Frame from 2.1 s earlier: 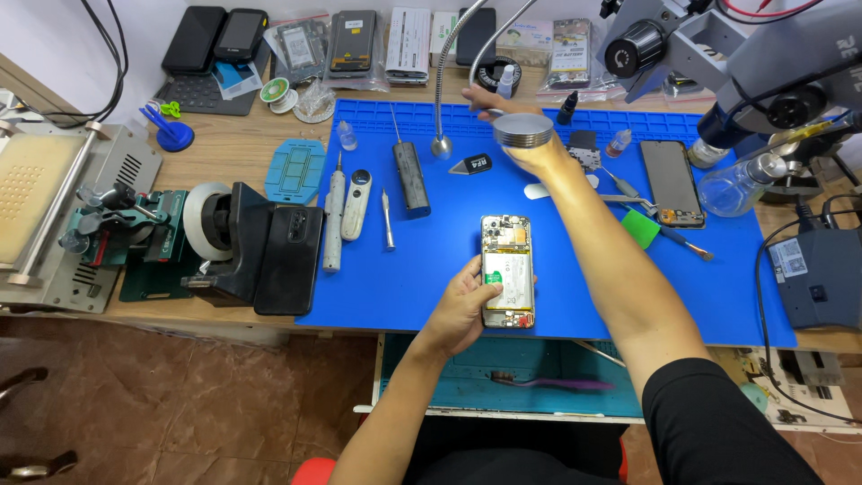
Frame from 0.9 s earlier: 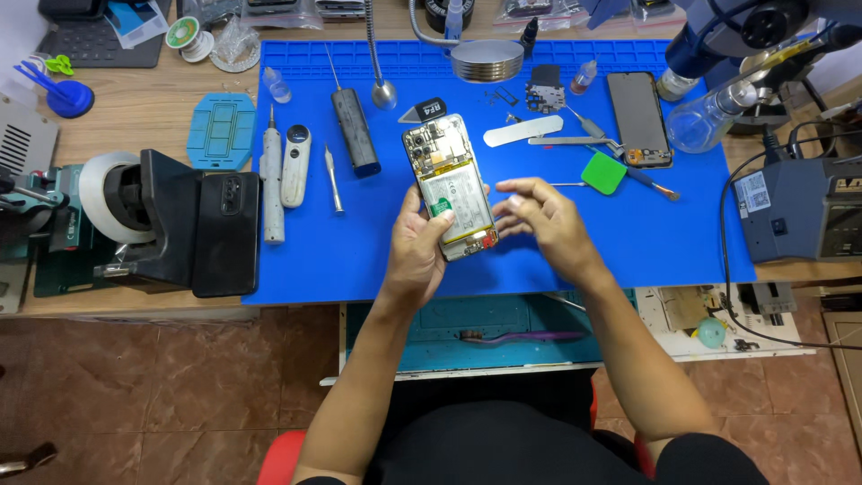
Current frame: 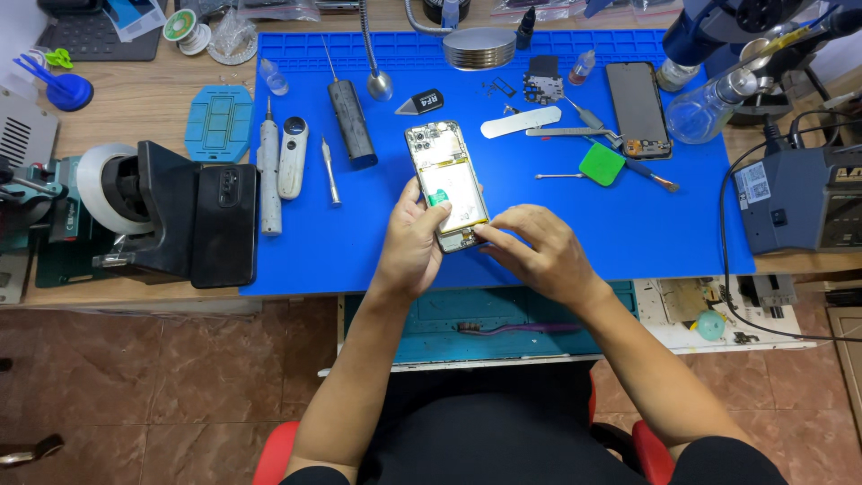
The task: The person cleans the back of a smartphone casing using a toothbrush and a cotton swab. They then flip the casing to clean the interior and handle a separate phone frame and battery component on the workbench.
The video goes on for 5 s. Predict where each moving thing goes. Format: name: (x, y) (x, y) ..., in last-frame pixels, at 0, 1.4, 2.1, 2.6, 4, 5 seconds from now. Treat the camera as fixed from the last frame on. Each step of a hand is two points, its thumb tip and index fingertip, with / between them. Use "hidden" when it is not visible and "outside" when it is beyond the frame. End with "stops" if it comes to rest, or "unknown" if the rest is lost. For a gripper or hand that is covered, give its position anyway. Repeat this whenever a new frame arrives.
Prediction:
opened phone body with battery: (447, 186) (441, 185) (471, 176) (449, 194) (459, 179) (459, 179)
black pointed pry tool: (422, 102) (422, 102) (422, 102) (422, 102) (596, 213) (602, 211)
flat rounded metal pry blade: (520, 121) (520, 121) (520, 121) (520, 121) (520, 121) (543, 187)
curved metal tweezers: (568, 132) (568, 132) (568, 132) (568, 132) (568, 132) (593, 224)
left hand: (458, 208)/(440, 167) (451, 205)/(432, 167) (456, 196)/(454, 180) (434, 209)/(431, 203) (352, 159)/(351, 141) (509, 209)/(507, 191)
right hand: (488, 247)/(480, 235) (479, 259)/(481, 226) (505, 210)/(497, 190) (474, 224)/(480, 216) (603, 235)/(598, 224) (601, 227)/(606, 227)

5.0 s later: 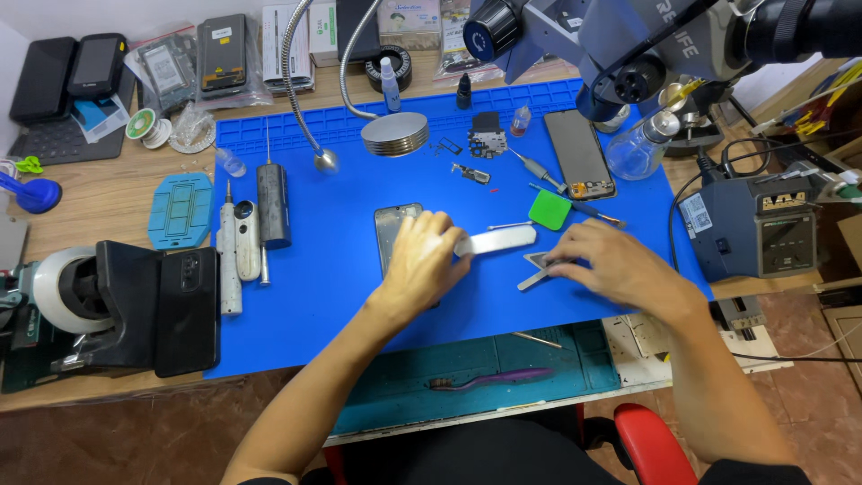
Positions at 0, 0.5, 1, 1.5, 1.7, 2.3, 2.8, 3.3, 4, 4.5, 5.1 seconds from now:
flat rounded metal pry blade: (496, 240) (507, 257) stops
small charging circuit board: (471, 172) (467, 171) (471, 135) (430, 167) hidden hidden hidden hidden hidden (423, 169) (432, 170)
phone motherboard with black flap: (486, 136) (486, 136) (486, 136) (486, 136) (486, 136) (486, 136) (486, 136) (486, 136) (486, 127) (484, 135) (463, 152)
left hand: (466, 264)/(461, 248) (420, 193)/(416, 183) (394, 185)/(398, 176) (415, 179)/(418, 176) (415, 164)/(411, 156) (410, 165)/(407, 157) (404, 165)/(401, 160) (392, 171)/(390, 168) (391, 166)/(397, 162) (406, 175)/(415, 182) (409, 175)/(409, 177)
right hand: (551, 277)/(557, 276) (486, 192)/(487, 181) (493, 148)/(494, 138) (453, 179)/(449, 169) (456, 160)/(451, 151) (512, 173)/(509, 161) (513, 184)/(510, 175) (456, 172)/(454, 167) (434, 143)/(434, 147) (478, 165)/(502, 152) (455, 185)/(480, 165)

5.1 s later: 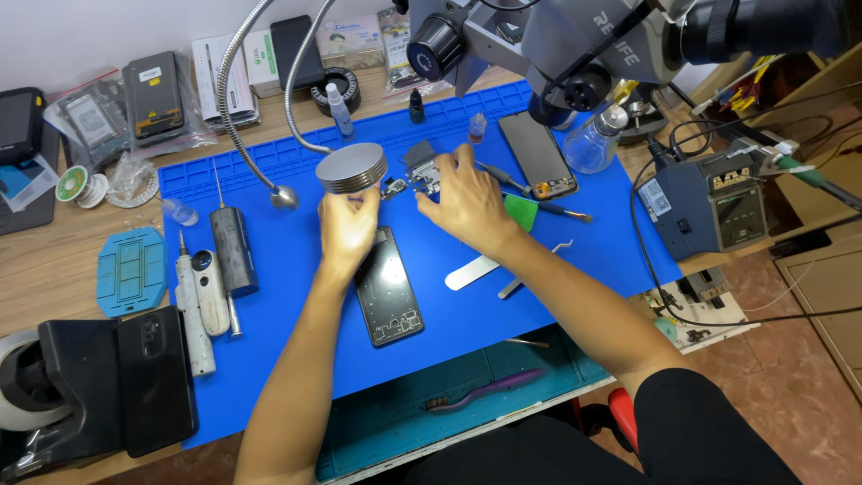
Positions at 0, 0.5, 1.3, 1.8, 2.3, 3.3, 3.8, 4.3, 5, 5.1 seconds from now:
phone back cover: hidden hidden hidden (539, 157) (542, 152) (398, 215) (388, 222) (398, 211) stops
hollow phone mid-frame: hidden hidden hidden (539, 157) (542, 152) (398, 215) (388, 222) (398, 211) stops
phone display panel: (537, 155) (530, 145) (529, 140) (573, 138) (578, 141) (535, 158) (539, 166) stops
small gooseneck lamp: (283, 197) (283, 197) (283, 197) (283, 197) (283, 197) (283, 197) (283, 197) (280, 195) (213, 143) (210, 144)
left hand: (371, 196)/(371, 198) (371, 197)/(369, 195) (369, 194)/(362, 196) (508, 166)/(495, 176) (525, 158)/(513, 168) (378, 220)/(380, 206) (369, 223)/(365, 210) (259, 182)/(248, 176) (194, 129)/(156, 109) (225, 164)/(203, 158)
right hand: (418, 202)/(441, 178) (518, 178)/(556, 157) (528, 174)/(554, 169) (593, 147)/(594, 151) (610, 161)/(603, 162) (569, 165)/(569, 166) (428, 224)/(425, 202) (434, 213)/(426, 194) stops

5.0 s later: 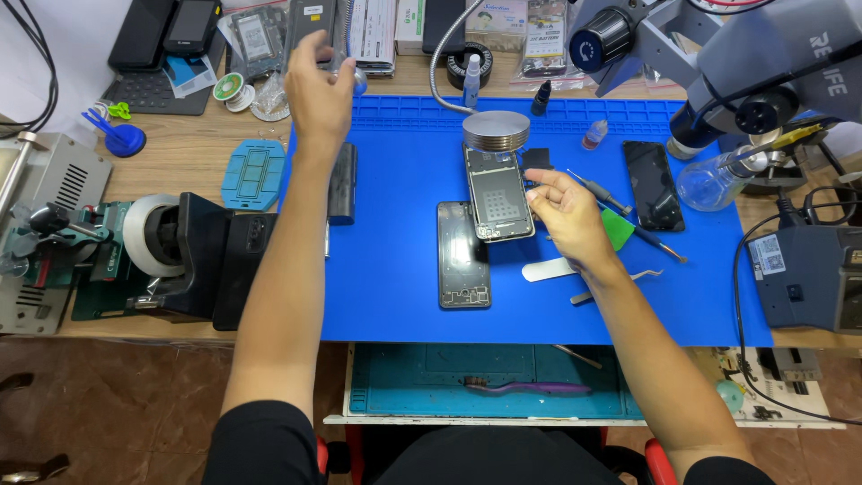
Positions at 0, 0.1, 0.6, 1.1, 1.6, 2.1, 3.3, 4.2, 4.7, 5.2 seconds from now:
opened phone body with battery: (462, 256) (462, 256) (462, 256) (462, 256) (462, 256) (462, 256) (462, 256) (462, 256) (465, 246) (442, 164)
phone back cover: (500, 191) (501, 192) (496, 193) (515, 186) (519, 188) (525, 186) (388, 174) stops
hollow phone mid-frame: (500, 191) (501, 192) (495, 194) (496, 194) (470, 191) (456, 179) (320, 158) (475, 183) (544, 246) (514, 248)
left hand: (350, 63)/(325, 37) (367, 100)/(351, 91) (519, 194)/(480, 158) (529, 190)/(497, 161) (459, 174)/(478, 159) (432, 175)/(473, 157) (284, 161)/(330, 130) (430, 185)/(447, 162) (485, 267)/(438, 204) (464, 183)/(417, 133)
right hand: (531, 201)/(527, 182) (533, 203)/(530, 181) (510, 215)/(509, 194) (527, 214)/(518, 198) (540, 213)/(533, 195) (548, 211)/(540, 194) (397, 192)/(406, 172) (502, 214)/(492, 193) (571, 269)/(562, 246) (546, 270)/(541, 244)

